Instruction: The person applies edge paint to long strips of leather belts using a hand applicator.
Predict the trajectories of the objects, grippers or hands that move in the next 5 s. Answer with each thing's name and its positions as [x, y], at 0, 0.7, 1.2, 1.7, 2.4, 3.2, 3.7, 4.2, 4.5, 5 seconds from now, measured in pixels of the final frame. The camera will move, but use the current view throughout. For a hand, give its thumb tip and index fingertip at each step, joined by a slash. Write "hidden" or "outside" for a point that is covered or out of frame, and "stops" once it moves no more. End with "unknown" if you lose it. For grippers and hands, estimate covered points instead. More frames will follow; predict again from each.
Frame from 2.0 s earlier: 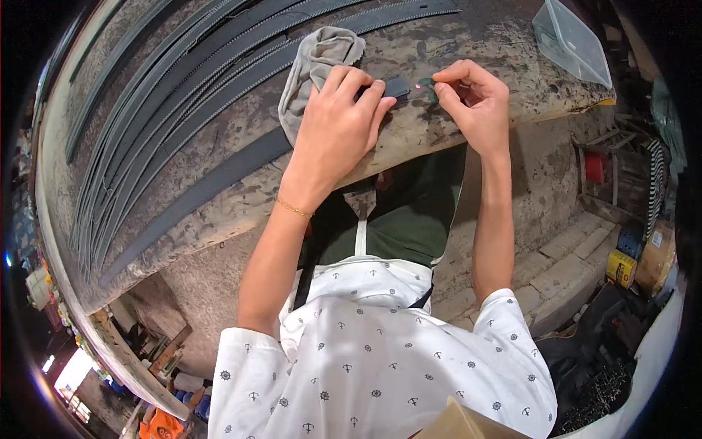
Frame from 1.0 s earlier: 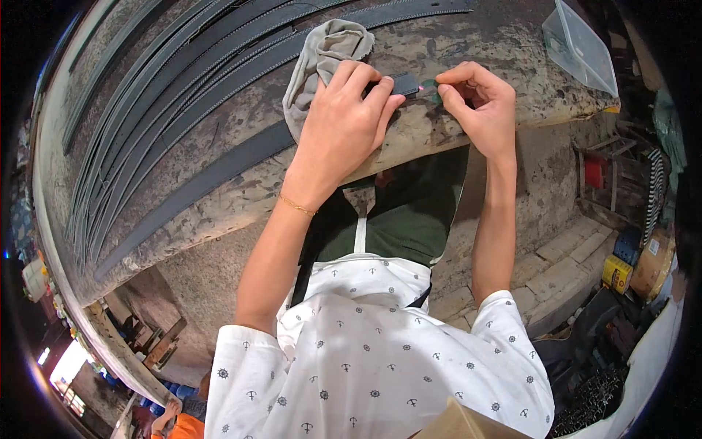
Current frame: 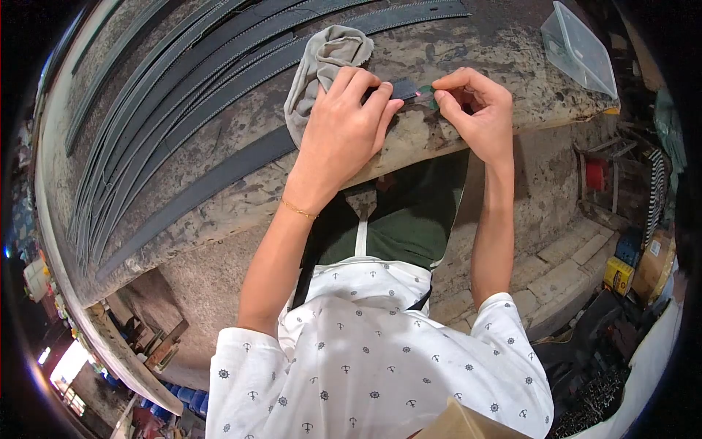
grey cloth rag: [318, 66] [414, 67] [405, 85] [374, 49] [374, 53] [346, 67] [343, 67] [344, 58] [385, 59] [370, 52]
small green edge paint applicator: [426, 91] [486, 66] [483, 64] [480, 64] [473, 65] [422, 99] [426, 99] [463, 70] [474, 58] [477, 55]
left hand: [393, 104]/[388, 90] [403, 110]/[415, 84] [395, 113]/[399, 100] [395, 109]/[418, 93] [392, 117]/[411, 102] [367, 106]/[367, 78] [365, 104]/[360, 78] [368, 103]/[372, 78] [406, 120]/[418, 100] [372, 81]/[368, 57]
right hand: [437, 90]/[434, 85] [489, 70]/[490, 62] [489, 69]/[489, 63] [487, 67]/[488, 61] [479, 69]/[480, 61] [432, 100]/[431, 94] [435, 99]/[434, 94] [468, 69]/[467, 61] [478, 63]/[480, 51] [483, 59]/[485, 49]

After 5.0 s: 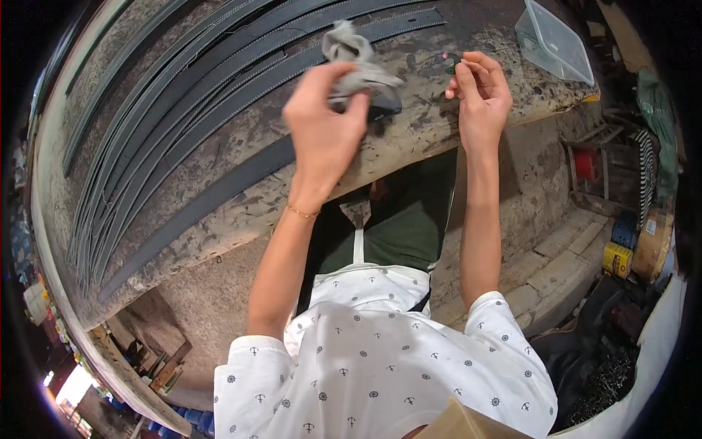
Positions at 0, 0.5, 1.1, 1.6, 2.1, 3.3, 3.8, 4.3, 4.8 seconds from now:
grey cloth rag: [355, 66] [309, 51] [311, 68] [338, 50] [344, 53] [346, 48] [478, 63] [459, 48] [406, 43]
small green edge paint applicator: [454, 60] [448, 62] [445, 64] [495, 95] [506, 119] [509, 116] [553, 163] [560, 212] [465, 95]
dark leather belt strip: [230, 183] [230, 183] [226, 185] [212, 199] stops
left hand: [359, 92]/[354, 71] [342, 105]/[351, 79] [378, 128]/[401, 112] [329, 92]/[315, 77] [330, 92]/[312, 82] [331, 90]/[325, 65] [458, 116]/[474, 84] [442, 54]/[438, 18] [372, 142]/[380, 120]
right hand: [460, 63]/[461, 54] [453, 66]/[452, 56] [450, 65]/[447, 59] [500, 95]/[493, 84] [514, 116]/[515, 120] [526, 116]/[528, 131] [559, 173]/[558, 160] [565, 218]/[564, 208] [471, 99]/[468, 89]

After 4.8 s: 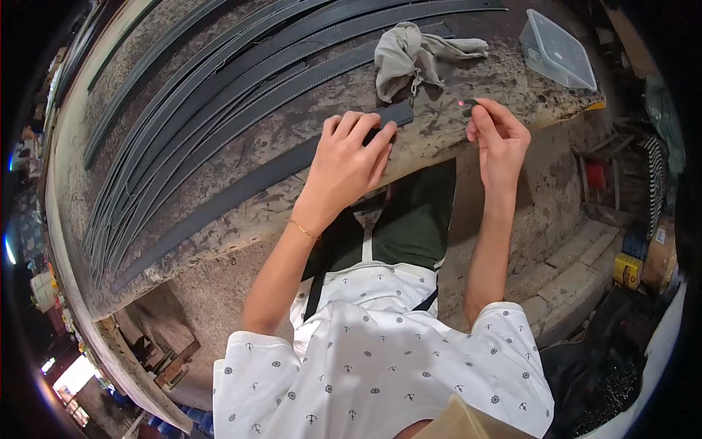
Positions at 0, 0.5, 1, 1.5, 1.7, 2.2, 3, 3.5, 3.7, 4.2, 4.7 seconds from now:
small green edge paint applicator: [469, 104] [449, 82] [452, 83] [451, 84] [450, 84] [450, 84] [441, 88] [407, 116] stops
dark leather belt strip: [237, 193] [255, 180] [260, 180] stops
left hand: [385, 147]/[393, 127] [387, 139]/[391, 127] [387, 144]/[389, 132] [389, 130]/[388, 122] [390, 124]/[389, 118] [390, 132]/[393, 123] [371, 132]/[371, 120] stops
right hand: [474, 107]/[472, 98] [456, 84]/[455, 77] [459, 87]/[458, 78] [459, 87]/[456, 78] [457, 87]/[455, 78] [462, 90]/[459, 79] [453, 95]/[450, 82] [419, 114]/[415, 104] [418, 119]/[413, 109] [413, 121]/[407, 112] [414, 120]/[406, 110]

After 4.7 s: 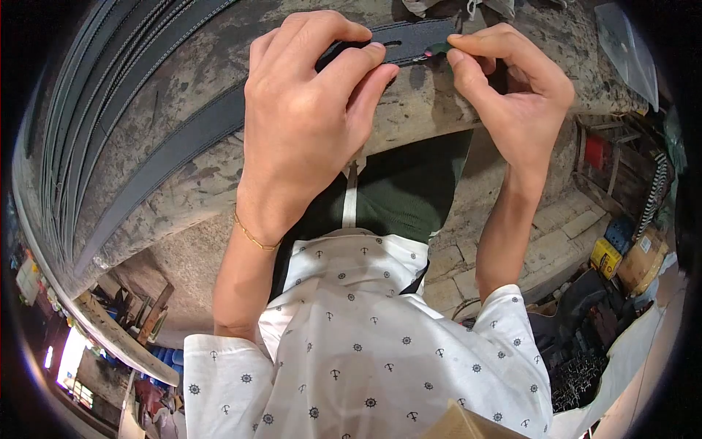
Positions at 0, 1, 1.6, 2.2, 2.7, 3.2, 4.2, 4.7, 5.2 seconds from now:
small green edge paint applicator: [440, 49] [444, 47] [481, 29] [480, 30] [436, 56] [429, 58] [468, 39] [438, 53] [429, 58]
left hand: [381, 68]/[381, 47] [386, 64]/[383, 45] [408, 68]/[423, 51] [407, 69]/[419, 57] [385, 71]/[398, 59] unknown
right hand: [458, 56]/[452, 38] [462, 53]/[458, 35] [497, 39]/[501, 22] [495, 39]/[500, 22] [454, 63]/[454, 43] [449, 65]/[446, 45] [484, 46]/[486, 28] [455, 60]/[455, 42] [446, 64]/[449, 48]

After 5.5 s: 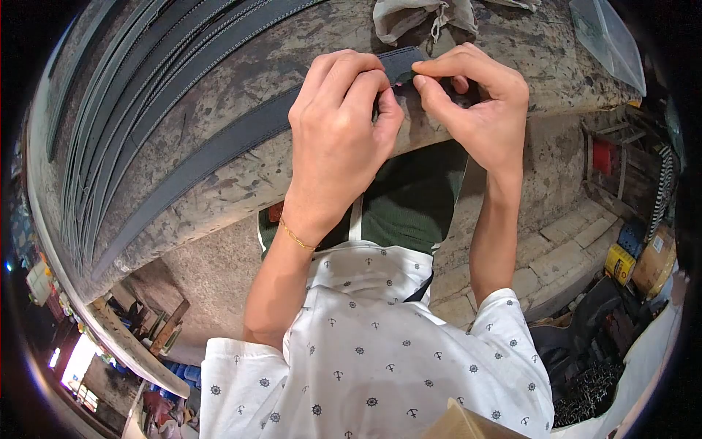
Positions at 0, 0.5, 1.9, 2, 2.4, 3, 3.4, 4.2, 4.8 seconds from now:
small green edge paint applicator: [405, 78] [402, 80] [437, 54] [443, 48] [450, 47] [451, 45] [459, 43] stops
left hand: [381, 89]/[382, 80] [381, 89]/[382, 81] [327, 111]/[331, 95] [356, 102]/[360, 83] [375, 102]/[374, 97] [387, 96]/[380, 90] [379, 87]/[380, 76] [384, 96]/[381, 86] [379, 91]/[373, 81]
right hand: [422, 82]/[420, 68] [416, 83]/[416, 69] [447, 57]/[446, 40] [456, 53]/[457, 37] [465, 53]/[467, 36] [465, 53]/[466, 36] [470, 50]/[472, 34] stops

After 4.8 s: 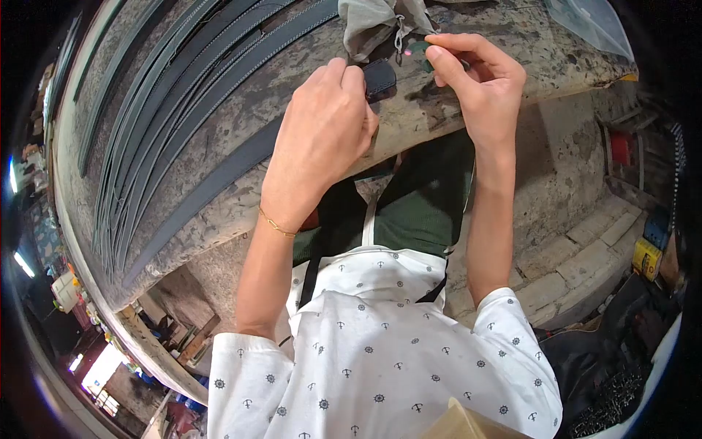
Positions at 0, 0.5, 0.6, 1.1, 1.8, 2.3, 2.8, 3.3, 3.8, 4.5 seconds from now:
dark leather belt strip: [228, 171] [224, 173] [224, 174] [228, 169] [220, 175] [224, 169] [219, 175] [221, 173] [216, 178] [214, 177]

